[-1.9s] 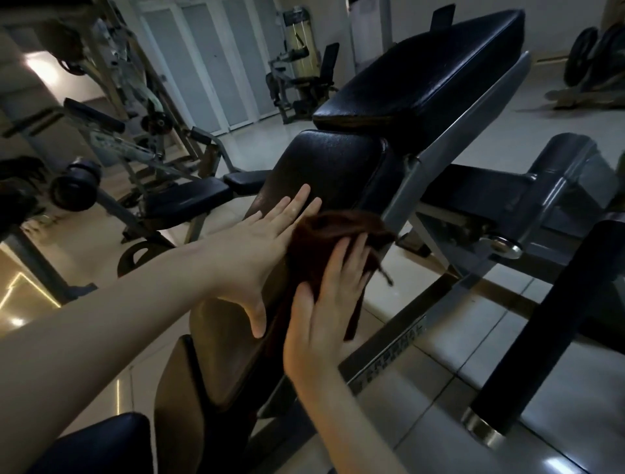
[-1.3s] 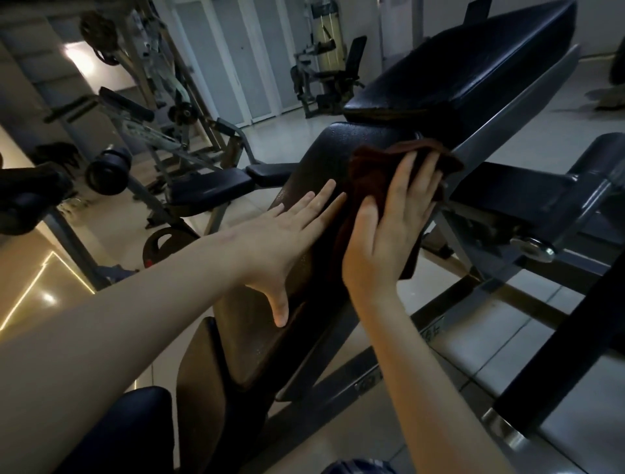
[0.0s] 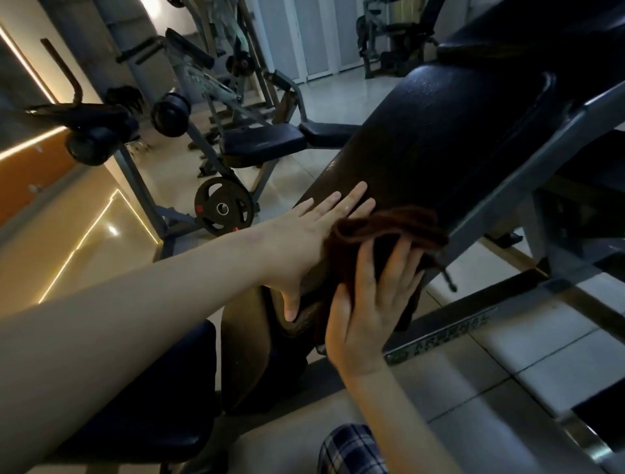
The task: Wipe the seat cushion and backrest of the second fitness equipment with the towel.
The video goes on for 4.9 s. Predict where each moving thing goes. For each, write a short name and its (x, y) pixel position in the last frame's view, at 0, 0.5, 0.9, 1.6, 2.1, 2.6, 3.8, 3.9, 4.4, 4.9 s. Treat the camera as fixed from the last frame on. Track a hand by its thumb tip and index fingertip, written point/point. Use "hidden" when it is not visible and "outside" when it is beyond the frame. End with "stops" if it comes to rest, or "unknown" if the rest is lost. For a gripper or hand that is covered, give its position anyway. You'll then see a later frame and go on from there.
dark brown towel: (376, 249) (342, 279) (372, 246) (322, 286) (167, 237) (171, 251) (234, 325) (232, 334) (235, 342) (232, 305)
left hand: (296, 316)/(373, 198) (300, 302)/(370, 197) (298, 316)/(369, 195) (329, 307)/(383, 117) (138, 142)/(152, 161) (138, 206)/(131, 224) (263, 355)/(235, 354) (276, 366)/(253, 344) (282, 368)/(249, 347) (267, 341)/(239, 377)
right hand: (347, 274)/(379, 232) (331, 306)/(326, 270) (355, 275)/(379, 230) unknown

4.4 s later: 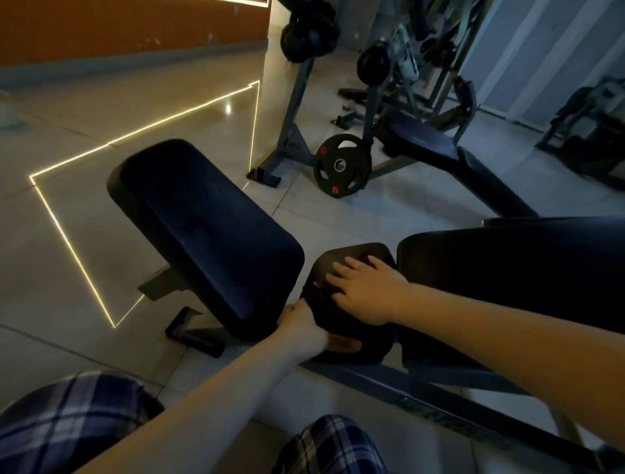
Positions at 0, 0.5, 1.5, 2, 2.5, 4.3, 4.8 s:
dark brown towel: (330, 291) (332, 257) (309, 272) (302, 308) (321, 313) (322, 270) (313, 311)
left hand: (367, 348)/(327, 301) (357, 313)/(301, 314) (371, 349)/(298, 302) (367, 334)/(307, 310) (314, 295)/(322, 324) (366, 329)/(292, 331) (375, 344)/(321, 339)
right hand: (332, 291)/(324, 270) (336, 249)/(343, 249) (309, 264)/(311, 250) (298, 303)/(284, 287) (332, 314)/(318, 291) (334, 266)/(333, 252) (326, 313)/(311, 302)

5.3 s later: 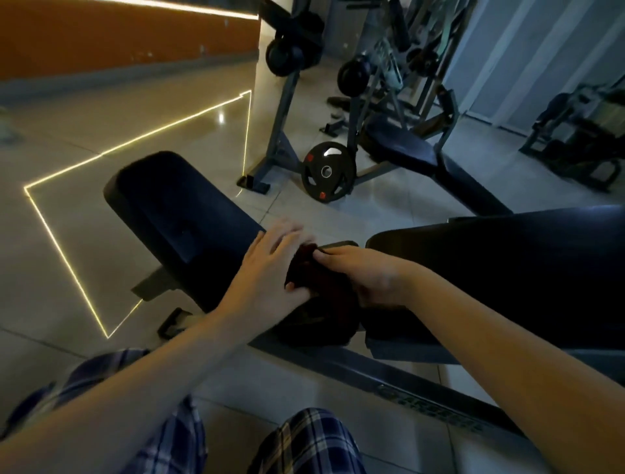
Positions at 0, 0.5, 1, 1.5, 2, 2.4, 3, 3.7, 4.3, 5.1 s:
dark brown towel: (322, 288) (256, 227) (184, 157) (186, 142) (149, 168) (148, 165) (241, 218) (183, 177) (270, 236) (167, 171)
left hand: (317, 288)/(308, 241) (292, 189)/(282, 179) (221, 118)/(205, 124) (174, 130)/(172, 122) (154, 202)/(137, 148) (150, 202)/(148, 164) (172, 246)/(160, 204) (181, 253)/(154, 209) (181, 254)/(155, 206) (180, 260)/(153, 199)
right hand: (311, 254)/(298, 269) (271, 246)/(267, 201) (230, 156)/(230, 145) (216, 160)/(214, 150) (148, 179)/(166, 152) (129, 159)/(152, 136) (236, 221)/(247, 203) (185, 175)/(187, 160) (255, 230)/(256, 239) (163, 186)/(169, 164)

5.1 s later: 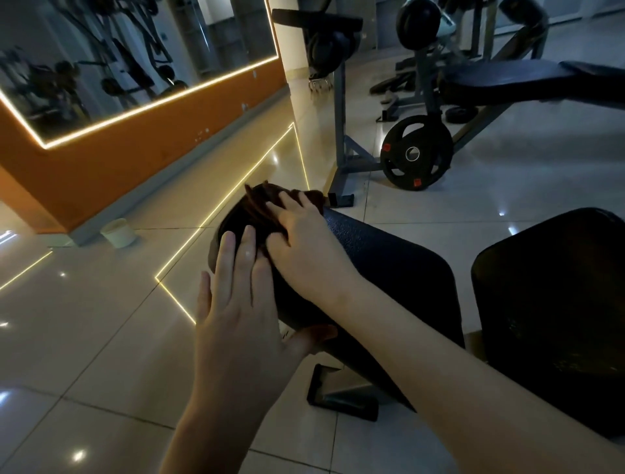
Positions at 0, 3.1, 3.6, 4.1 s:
dark brown towel: (269, 205) (404, 305) (281, 203) (349, 236)
left hand: (330, 327)/(265, 250) (336, 405)/(345, 314) unknown
right hand: (271, 227)/(267, 196) (407, 324)/(402, 267) (280, 218)/(277, 191) (360, 258)/(342, 216)

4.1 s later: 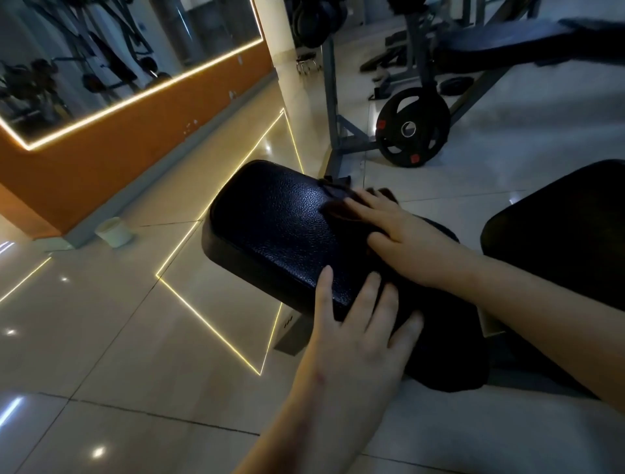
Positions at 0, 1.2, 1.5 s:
dark brown towel: (350, 210) (428, 228) (324, 183)
left hand: (394, 357)/(391, 323) (386, 396)/(398, 320) (392, 392)/(407, 318)
right hand: (363, 232)/(340, 190) (435, 245)/(430, 233) (324, 186)/(325, 200)

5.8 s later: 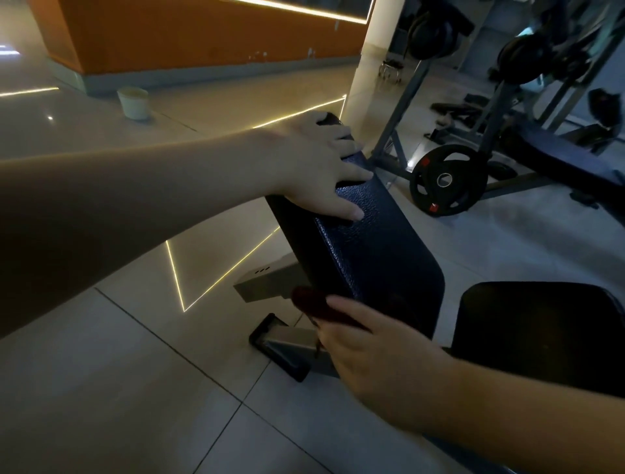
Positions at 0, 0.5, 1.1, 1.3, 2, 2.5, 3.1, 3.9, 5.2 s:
dark brown towel: hidden (383, 366) outside outside outside hidden hidden hidden hidden

